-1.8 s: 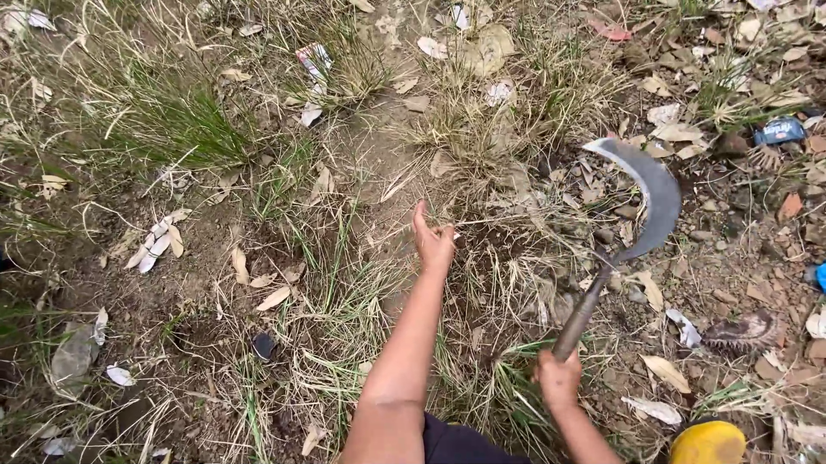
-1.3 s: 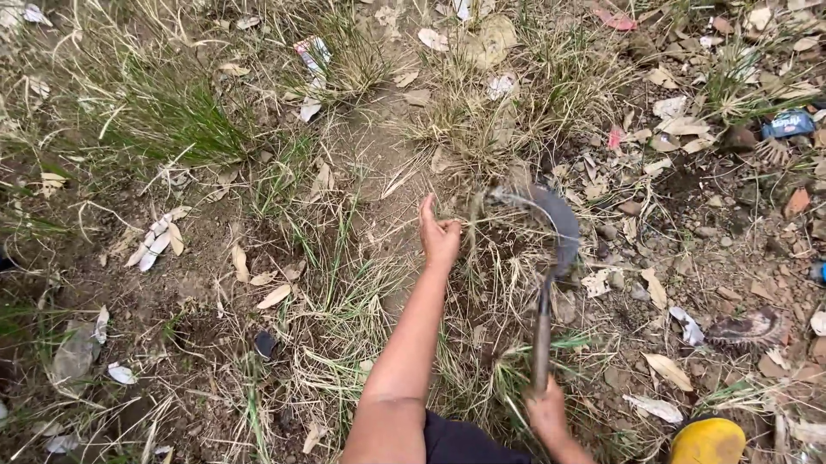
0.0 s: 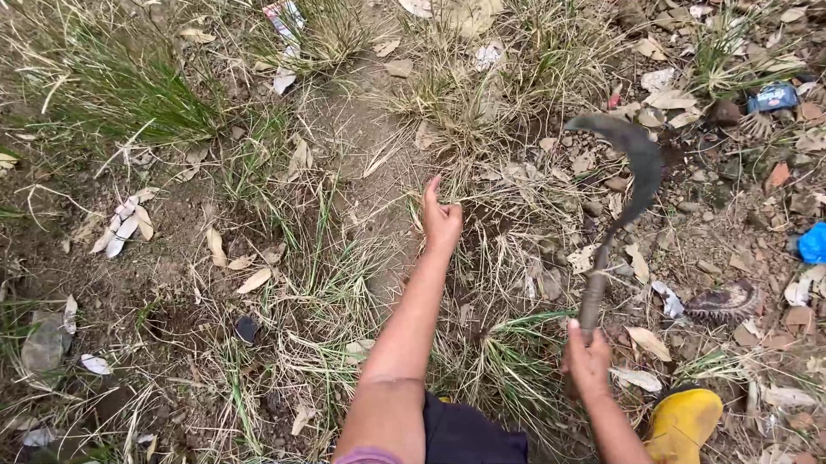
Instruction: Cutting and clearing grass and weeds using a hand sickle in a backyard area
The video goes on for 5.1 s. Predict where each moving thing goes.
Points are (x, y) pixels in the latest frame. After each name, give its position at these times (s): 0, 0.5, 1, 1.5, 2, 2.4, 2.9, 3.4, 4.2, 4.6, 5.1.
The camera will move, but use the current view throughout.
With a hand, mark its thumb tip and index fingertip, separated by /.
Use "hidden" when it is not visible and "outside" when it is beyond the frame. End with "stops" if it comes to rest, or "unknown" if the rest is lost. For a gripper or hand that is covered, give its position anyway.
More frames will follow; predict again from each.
curved sickle with wooden handle: (609, 235) (626, 237) (626, 246) (576, 252) (586, 204) (558, 201) (529, 246) (706, 207) (664, 209) (557, 223) (516, 241)
crumpled dirty beige plastic scrap: (490, 103) (490, 103) (490, 103) (490, 103) (490, 103) (490, 103) (482, 143) (538, 115) (656, 58) (460, 91) (388, 121)
left hand: (456, 209)/(435, 175) (466, 236)/(463, 230) (435, 219)/(443, 224) (363, 200)/(374, 199) (380, 209)/(350, 193) (382, 212)/(352, 190) (409, 210)/(380, 185) (419, 215)/(394, 185) (441, 204)/(429, 177) (436, 183)/(433, 173) (398, 183)/(391, 175)
right hand: (571, 324)/(568, 331) (571, 306)/(555, 319) (561, 317)/(546, 328) (540, 322)/(523, 338) (542, 273)/(526, 288) (524, 278)/(514, 295) (521, 328)/(514, 350) (618, 277)/(629, 286) (626, 292)/(602, 305) (555, 334)/(557, 341) (538, 349)/(544, 350)

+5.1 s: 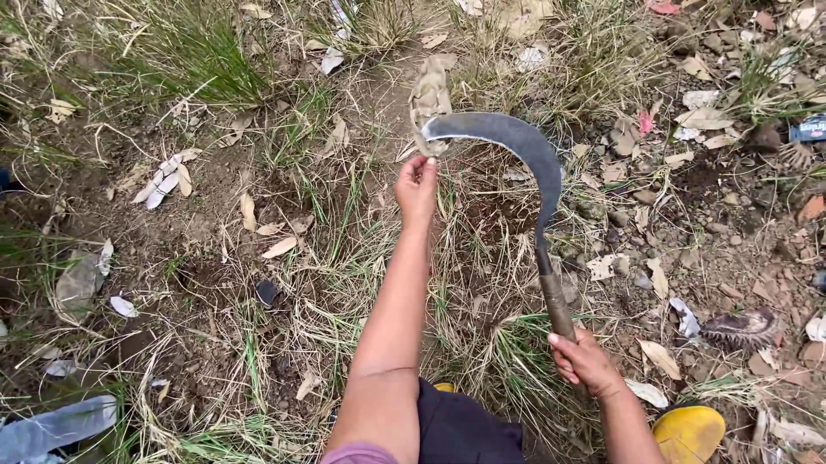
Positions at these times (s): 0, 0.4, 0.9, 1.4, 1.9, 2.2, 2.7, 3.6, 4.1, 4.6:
curved sickle with wooden handle: (539, 235) (536, 234) (503, 210) (556, 216) (737, 155) outside outside (598, 184) (616, 168) (615, 161)
crumpled dirty beige plastic scrap: (430, 106) (414, 114) (364, 124) (371, 171) (574, 104) hidden hidden hidden hidden hidden
left hand: (433, 164)/(428, 156) (425, 163)/(422, 164) (392, 174)/(391, 173) (350, 175)/(355, 172) (529, 118)/(548, 96) (668, 184)/(662, 149) (597, 147)/(590, 118) (539, 114)/(540, 122) (485, 152)/(494, 155) (482, 156)/(492, 160)
right hand: (549, 341)/(555, 343) (561, 339)/(562, 337) (578, 314)/(572, 302) (605, 320)/(608, 303) (635, 275)/(647, 275) (697, 255)/(703, 266) outside (626, 256)/(621, 261) (628, 232)/(629, 249) (638, 219)/(639, 241)

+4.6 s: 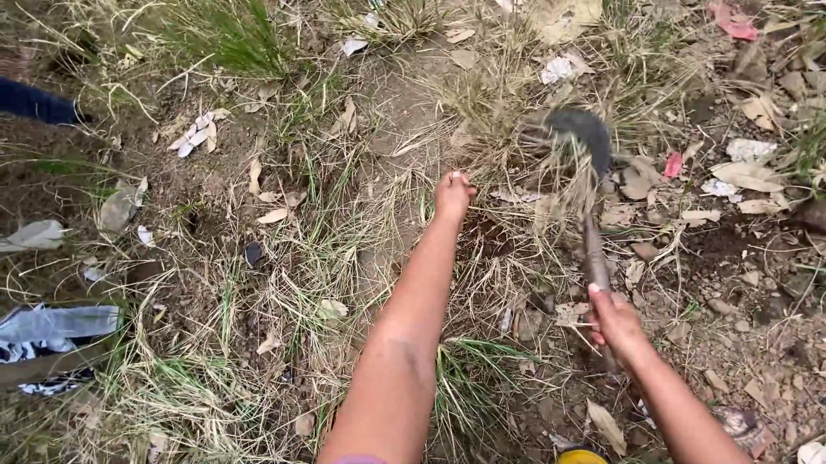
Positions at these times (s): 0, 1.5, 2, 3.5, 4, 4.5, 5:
curved sickle with wooden handle: (589, 213) (560, 209) (601, 198) (566, 225) (603, 193) (572, 222) (569, 221)
left hand: (456, 175)/(467, 181) (457, 192)/(467, 198) (477, 194)/(487, 206) (467, 220)/(477, 232) (463, 221)/(469, 226) (458, 225)/(464, 233) (494, 164)/(500, 180)
right hand: (594, 281)/(591, 305) (566, 298)/(566, 301) (608, 305)/(627, 291) (559, 326)/(571, 321) (640, 286)/(641, 281) (575, 320)/(583, 307) (562, 321)/(571, 311)

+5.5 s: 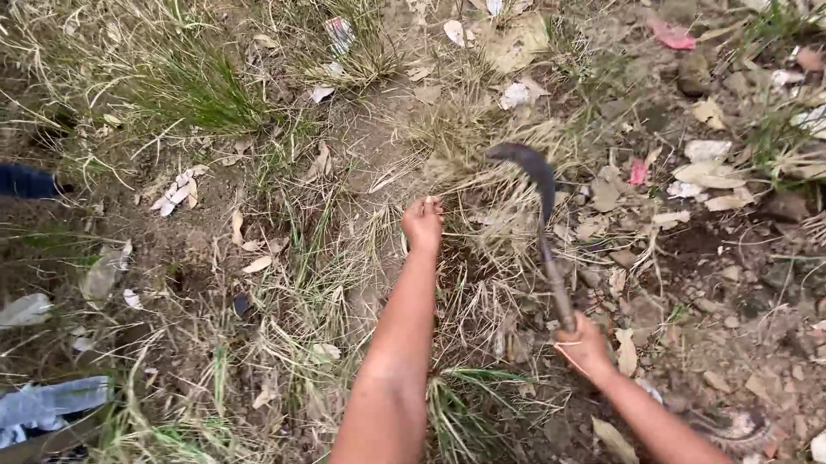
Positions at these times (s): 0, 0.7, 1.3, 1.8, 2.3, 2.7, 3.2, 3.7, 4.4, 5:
curved sickle with wooden handle: (543, 238) (540, 240) (674, 153) (574, 299) (554, 216) (643, 192) (595, 199) (543, 250) (566, 303) (636, 263)
left hand: (433, 201)/(434, 196) (423, 211)/(430, 210) (423, 215)/(429, 208) (413, 221)/(422, 221) (364, 243)/(375, 243) (315, 244)/(329, 239) (378, 238)/(349, 214) (393, 232)/(374, 201) (399, 235)/(387, 205) (582, 192)/(558, 139)
right hand: (554, 334)/(558, 318) (544, 337)/(548, 335) (600, 270)/(612, 266) (598, 406)/(609, 390) (565, 322)/(570, 308) (600, 308)/(606, 309) (571, 319)/(583, 313) (550, 360)/(557, 346) (586, 412)/(587, 393) (613, 367)/(624, 358)

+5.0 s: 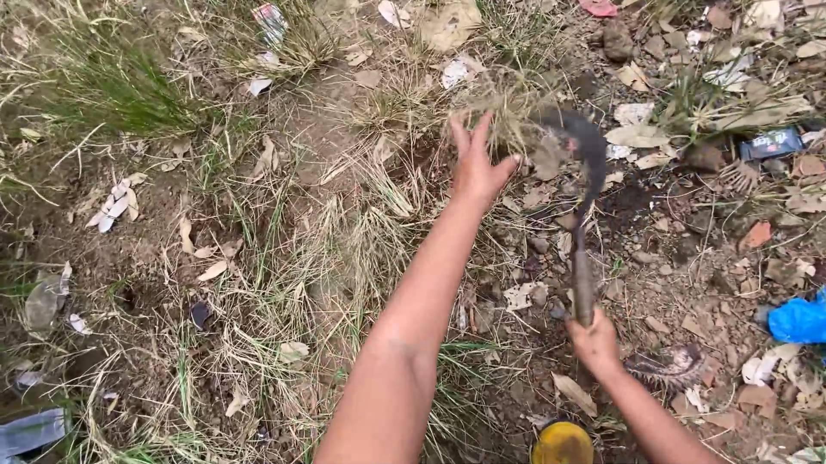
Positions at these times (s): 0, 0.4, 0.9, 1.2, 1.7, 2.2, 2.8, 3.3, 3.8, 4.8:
curved sickle with wooden handle: (578, 226) (581, 222) (557, 201) (628, 158) (549, 193) (674, 182) (568, 199) (530, 196) (564, 189) (562, 190)
left hand: (518, 161)/(491, 112) (436, 138)/(448, 142) (461, 191)/(459, 191) (453, 199)/(456, 198) (458, 200)/(454, 202) (454, 207)/(460, 210) (398, 198)/(376, 176) (400, 200)/(371, 174) (398, 212)/(376, 184) (445, 168)/(438, 168)
right hand: (566, 325)/(575, 316) (571, 323)/(576, 315) (556, 297)/(561, 288) (576, 266)/(586, 260) (539, 290)/(543, 280) (584, 261)/(589, 261) (534, 288)/(534, 283) (509, 289)/(511, 282) (524, 278)/(529, 269) (553, 276)/(561, 285)

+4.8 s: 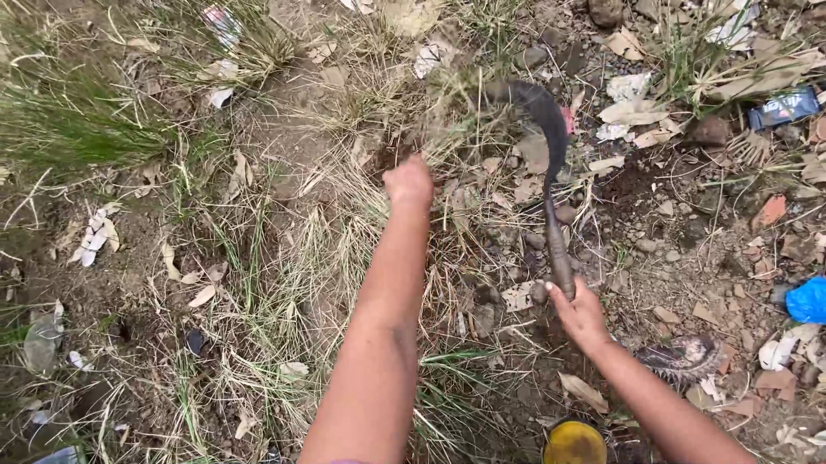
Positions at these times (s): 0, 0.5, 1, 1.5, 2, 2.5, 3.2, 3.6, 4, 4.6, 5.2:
curved sickle with wooden handle: (549, 193) (545, 205) (562, 180) (641, 177) (626, 172) (525, 216) (617, 184) (588, 183) (599, 169) (519, 208) (534, 205)
left hand: (422, 178)/(415, 176) (412, 137)/(427, 140) (408, 150)/(417, 157) (387, 208)/(399, 216) (382, 197)/(394, 194) (387, 206)/(399, 209) (390, 204)/(402, 206) (391, 202)/(402, 198) (394, 204)/(407, 205) (391, 205)/(401, 204) (425, 218)/(422, 205)
right hand: (546, 288)/(554, 296) (555, 301)/(561, 307) (566, 284)/(576, 289) (577, 261)/(578, 264) (559, 265)/(566, 268) (511, 312)/(527, 313) (555, 277)/(555, 282) (542, 281)/(543, 286) (543, 266)/(545, 274) (519, 298)/(523, 304) (530, 305)/(534, 288)

